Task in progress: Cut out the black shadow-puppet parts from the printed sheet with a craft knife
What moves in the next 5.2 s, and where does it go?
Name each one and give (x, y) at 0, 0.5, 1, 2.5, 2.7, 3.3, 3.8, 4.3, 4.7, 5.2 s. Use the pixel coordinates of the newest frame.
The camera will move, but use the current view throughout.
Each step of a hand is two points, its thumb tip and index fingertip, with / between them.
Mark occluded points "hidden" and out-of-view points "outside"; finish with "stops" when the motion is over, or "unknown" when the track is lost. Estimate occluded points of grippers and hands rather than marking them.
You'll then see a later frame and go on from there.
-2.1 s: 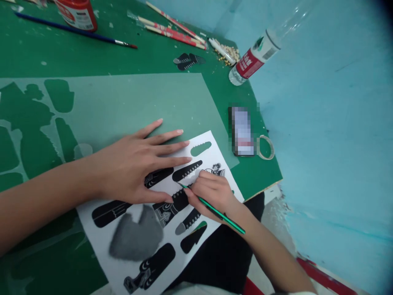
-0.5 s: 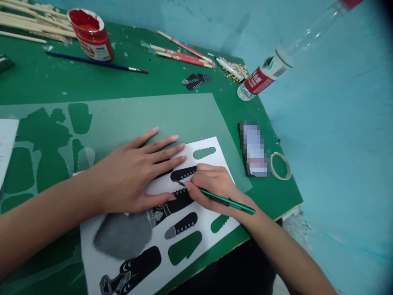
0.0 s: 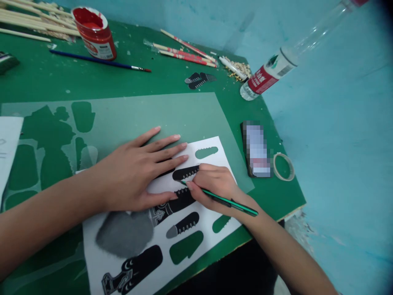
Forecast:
green craft knife: (220, 198) (220, 199) (218, 216) (218, 213) (218, 211) (220, 209) (223, 204) (221, 209) stops
white sheet printed with black puppet parts: (161, 213) (161, 213) (156, 206) (152, 202) (151, 201) (151, 202) (150, 201) (144, 198) stops
translucent plastic cutting sheet: (123, 161) (123, 161) (123, 161) (127, 166) (127, 166) (127, 166) (129, 166) (134, 161) stops
left hand: (177, 195)/(190, 158) (177, 193)/(189, 157) (184, 199)/(191, 160) (186, 197)/(192, 162) (185, 200)/(194, 162) (186, 201)/(193, 161) (186, 202)/(194, 162) (187, 203)/(193, 159) stops
right hand: (186, 181)/(205, 199) (188, 182)/(205, 200) (187, 186)/(197, 209) (188, 186)/(197, 206) (187, 188)/(198, 207) (188, 187)/(202, 206) (188, 187)/(205, 202) (187, 189)/(200, 206) stops

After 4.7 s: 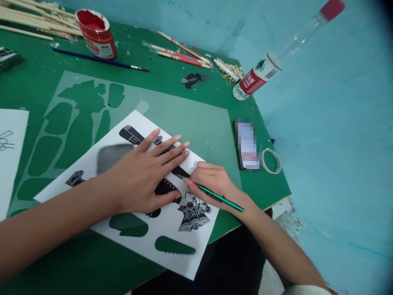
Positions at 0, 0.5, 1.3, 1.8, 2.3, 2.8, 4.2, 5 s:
green craft knife: (214, 195) (216, 196) (216, 192) (215, 193) (216, 194) (221, 193) (215, 178) (223, 175)
white sheet printed with black puppet parts: (144, 188) (144, 187) (144, 187) (143, 187) (144, 187) (144, 186) (131, 175) (147, 184)
translucent plastic cutting sheet: (134, 152) (134, 152) (134, 152) (134, 152) (134, 152) (134, 152) (134, 152) (124, 143)
left hand: (184, 193)/(190, 153) (183, 194)/(190, 153) (181, 193)/(191, 153) (183, 193)/(193, 154) (183, 192)/(192, 154) (180, 194)/(191, 152) (180, 176)/(185, 144) (178, 172)/(184, 143)
right hand: (184, 179)/(197, 194) (185, 180)/(196, 193) (185, 179)/(197, 191) (186, 180)/(197, 191) (188, 180)/(200, 193) (191, 180)/(206, 194) (181, 164)/(186, 179) (192, 155)/(197, 172)

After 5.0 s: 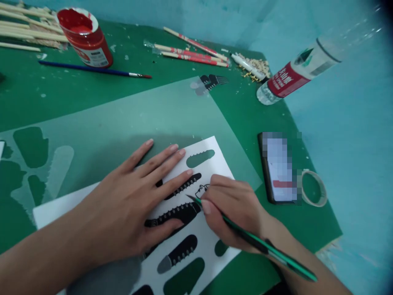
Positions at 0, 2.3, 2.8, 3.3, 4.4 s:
green craft knife: (253, 240) (220, 243) stops
white sheet printed with black puppet parts: (142, 238) (165, 245) stops
left hand: (184, 214)/(193, 171) (179, 228)/(198, 182) stops
right hand: (203, 196)/(211, 221) (184, 212)/(197, 228) stops

